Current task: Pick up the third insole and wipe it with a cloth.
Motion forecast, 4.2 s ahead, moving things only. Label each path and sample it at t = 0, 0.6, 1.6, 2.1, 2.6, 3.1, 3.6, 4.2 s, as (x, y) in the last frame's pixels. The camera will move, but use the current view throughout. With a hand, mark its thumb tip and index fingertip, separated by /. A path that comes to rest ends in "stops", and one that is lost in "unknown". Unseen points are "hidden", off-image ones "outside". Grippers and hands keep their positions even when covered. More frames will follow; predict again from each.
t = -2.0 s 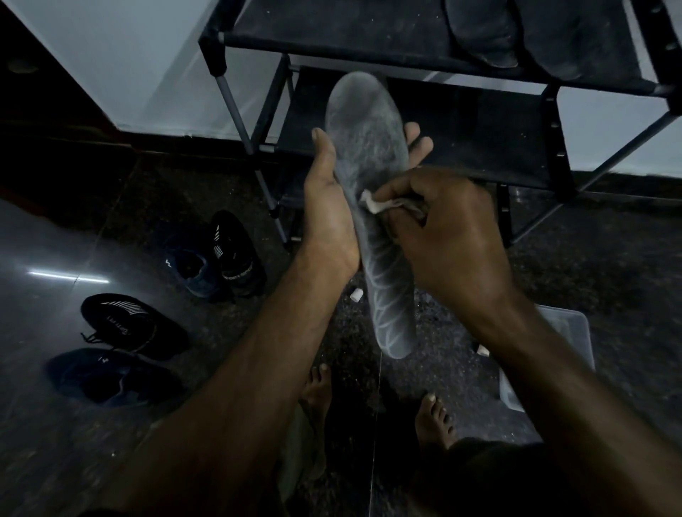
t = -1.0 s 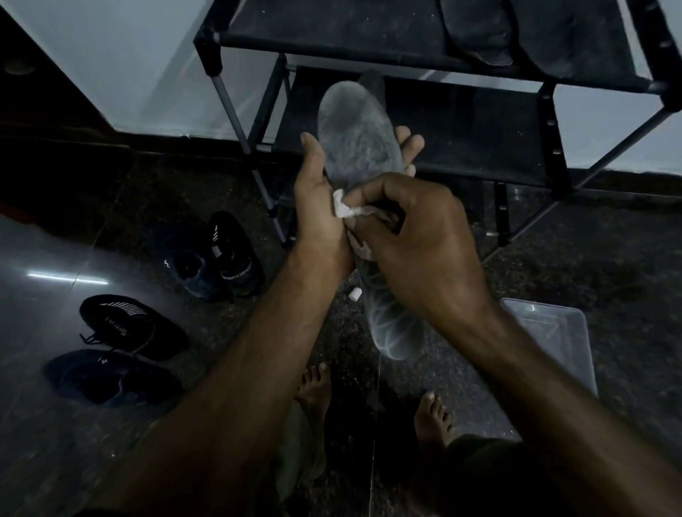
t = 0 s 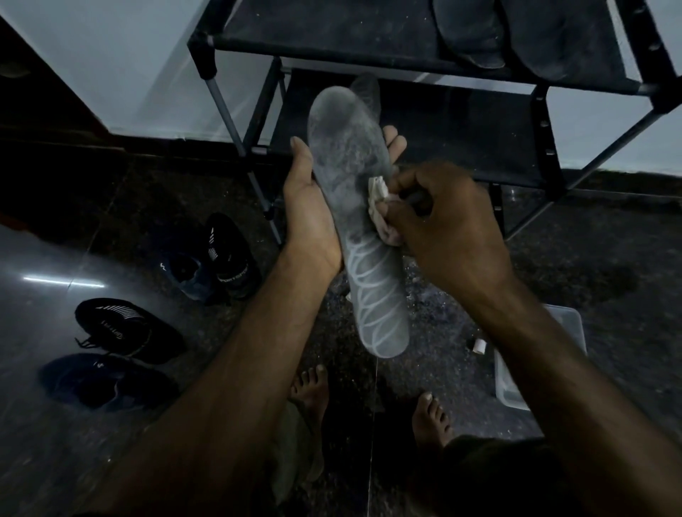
gray smudged insole: (362, 220) (371, 191) (373, 192) (363, 191) (369, 194) (372, 194) (371, 194) (379, 200)
small crumpled white cloth: (380, 207) (390, 188) (389, 214) (368, 233) (361, 220) (361, 213) (360, 219) (370, 209)
left hand: (306, 138)/(380, 141) (341, 151)/(407, 164) (337, 151)/(406, 163) (327, 143)/(401, 161) (335, 150)/(417, 172) (341, 151)/(414, 174) (335, 154)/(398, 172) (341, 161)/(405, 173)
right hand: (383, 200)/(385, 193) (395, 190)/(402, 192) (391, 211)/(388, 215) (371, 231)/(365, 229) (361, 219)/(356, 217) (363, 210)/(359, 210) (362, 214)/(357, 215) (371, 207)/(368, 204)

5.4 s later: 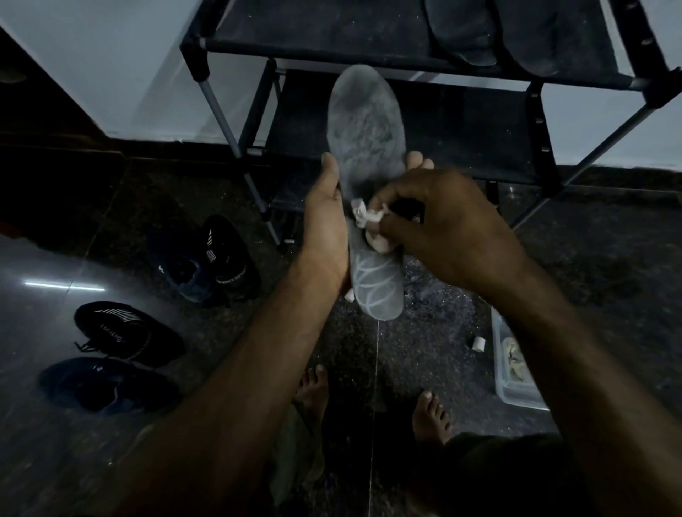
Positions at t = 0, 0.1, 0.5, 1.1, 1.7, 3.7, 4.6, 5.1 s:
gray smudged insole: (371, 192) (381, 195) (365, 190) (353, 177) (351, 151) (337, 158) stops
small crumpled white cloth: (369, 219) (372, 195) (354, 217) (382, 191) (369, 195) (350, 263) (360, 263) (361, 232)
left hand: (337, 161)/(402, 169) (344, 160)/(398, 169) (334, 153)/(393, 165) (317, 142)/(394, 144) (321, 139)/(413, 153) (312, 153)/(377, 149) (298, 148)/(373, 149) (383, 193)/(407, 223)
right hand: (371, 216)/(364, 214) (379, 193)/(377, 194) (356, 215)/(349, 215) (380, 190)/(382, 179) (370, 208)/(369, 185) (351, 258)/(340, 253) (366, 262)/(354, 253) (370, 232)/(348, 220)

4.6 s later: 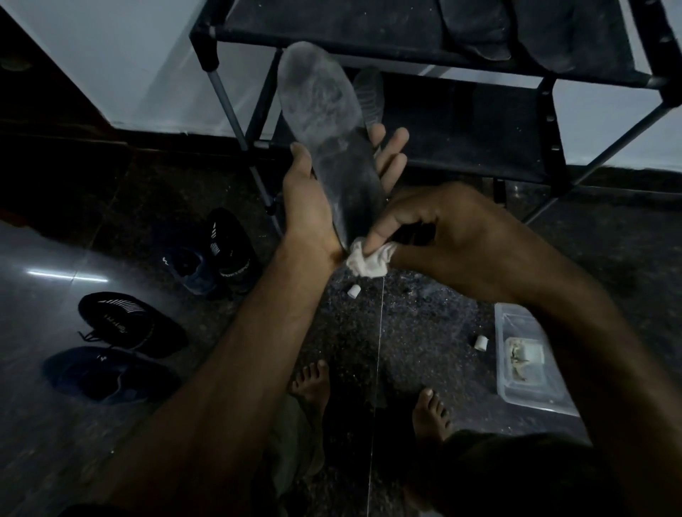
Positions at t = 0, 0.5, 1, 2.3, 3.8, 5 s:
gray smudged insole: (342, 152) (343, 153) (363, 156) (363, 163) (391, 169) (383, 228)
small crumpled white cloth: (369, 258) (370, 227) (383, 202) (397, 202) (399, 191) (409, 182)
left hand: (307, 140)/(383, 143) (393, 188)/(416, 219) (329, 152)/(386, 163) (331, 140)/(407, 150) (358, 160)/(420, 168) (341, 143)/(402, 155)
right hand: (375, 257)/(363, 248) (380, 227)/(357, 214) (382, 198)/(376, 185) (397, 200)/(385, 194) (397, 188)/(394, 183) (405, 180)/(406, 175)

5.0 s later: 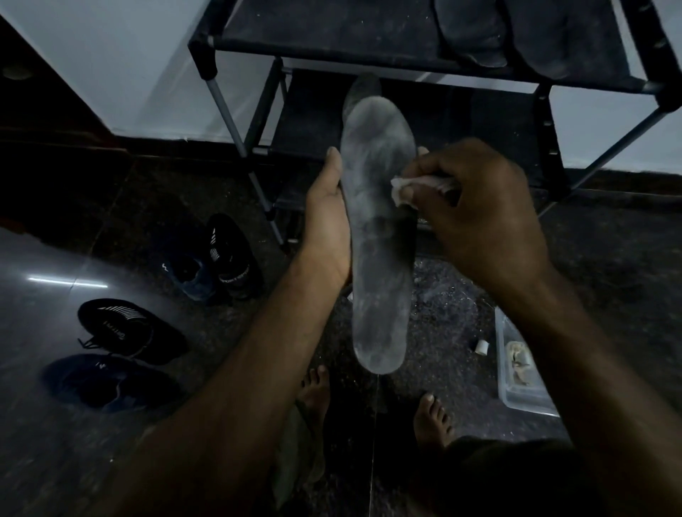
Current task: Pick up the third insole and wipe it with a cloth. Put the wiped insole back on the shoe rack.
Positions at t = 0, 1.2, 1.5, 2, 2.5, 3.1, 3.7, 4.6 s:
gray smudged insole: (382, 235) (393, 254) (404, 256) (406, 256) (406, 262) (392, 252) (413, 280) (367, 226)
small crumpled white cloth: (407, 189) (393, 236) (428, 178) (431, 176) (434, 163) (394, 230) (430, 160) (393, 213)
left hand: (339, 151)/(399, 161) (367, 167)/(417, 181) (377, 169)/(419, 181) (380, 169)/(423, 184) (390, 175)/(425, 186) (369, 166)/(412, 177) (405, 188)/(446, 200) (310, 147)/(383, 149)
right hand: (403, 187)/(404, 182) (389, 240)/(381, 233) (421, 171)/(419, 166) (424, 170)/(428, 167) (431, 157)/(429, 152) (391, 233)/(385, 230) (430, 152)/(430, 147) (395, 210)/(389, 207)

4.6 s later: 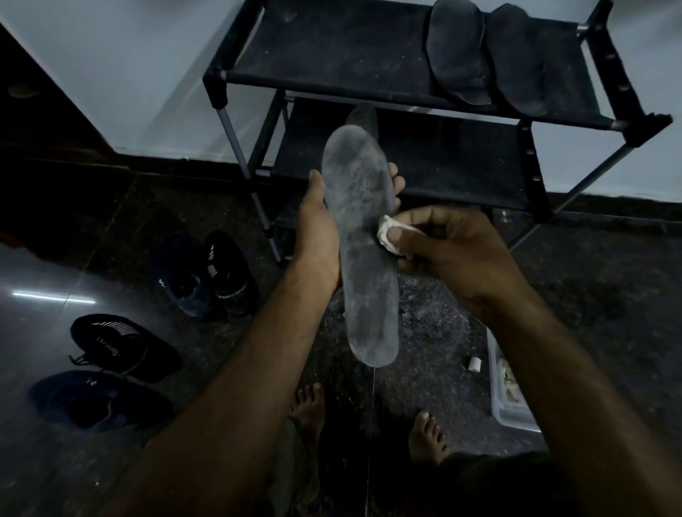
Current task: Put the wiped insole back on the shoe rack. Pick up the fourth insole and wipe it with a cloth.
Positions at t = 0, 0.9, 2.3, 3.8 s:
gray smudged insole: (365, 245) (398, 75) (399, 47) (399, 47)
gray insole with white loops: (363, 117) (363, 117) (363, 117) (369, 171)
small crumpled white cloth: (391, 233) (429, 66) (455, 21) (384, 173)
left hand: (315, 172)/(381, 175) (377, 83)/(381, 85) (340, 24)/(344, 35) (361, 201)/(350, 194)
right hand: (393, 231)/(387, 228) (425, 59)/(426, 62) (454, 24)/(449, 27) (383, 172)/(384, 170)

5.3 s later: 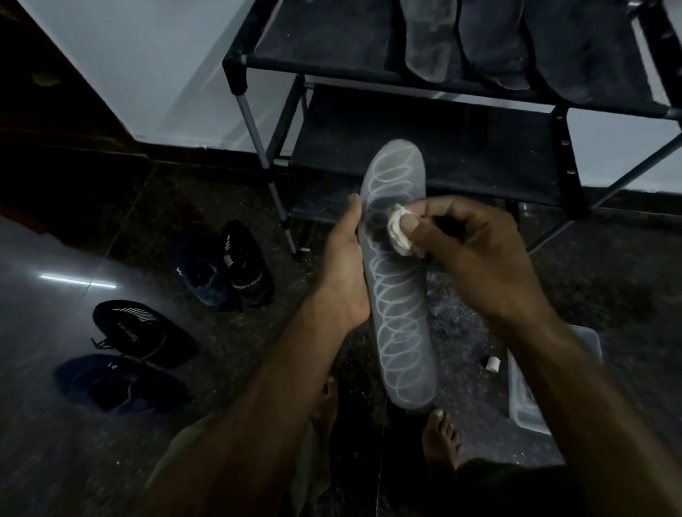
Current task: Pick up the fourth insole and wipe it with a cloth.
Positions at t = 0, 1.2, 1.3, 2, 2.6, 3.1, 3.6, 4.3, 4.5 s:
gray insole with white loops: (396, 274) (413, 291) (412, 291) (426, 308) (433, 317) (433, 320) (425, 314) (426, 311) (418, 304)
small crumpled white cloth: (401, 229) (423, 219) (420, 220) (472, 199) (472, 196) (452, 201) (432, 213) (467, 203) (419, 222)
left hand: (357, 197)/(412, 211) (389, 209)/(438, 220) (386, 207)/(438, 221) (422, 221)/(462, 244) (451, 219)/(473, 248) (443, 226)/(472, 251) (428, 224)/(467, 245) (414, 221)/(452, 235) (404, 217)/(444, 225)
right hand: (408, 221)/(403, 213) (434, 221)/(429, 209) (422, 226)/(422, 212) (475, 200)/(472, 190) (481, 197)/(472, 190) (461, 202)/(456, 196) (440, 210)/(433, 201) (466, 196)/(464, 199) (420, 217)/(417, 210)

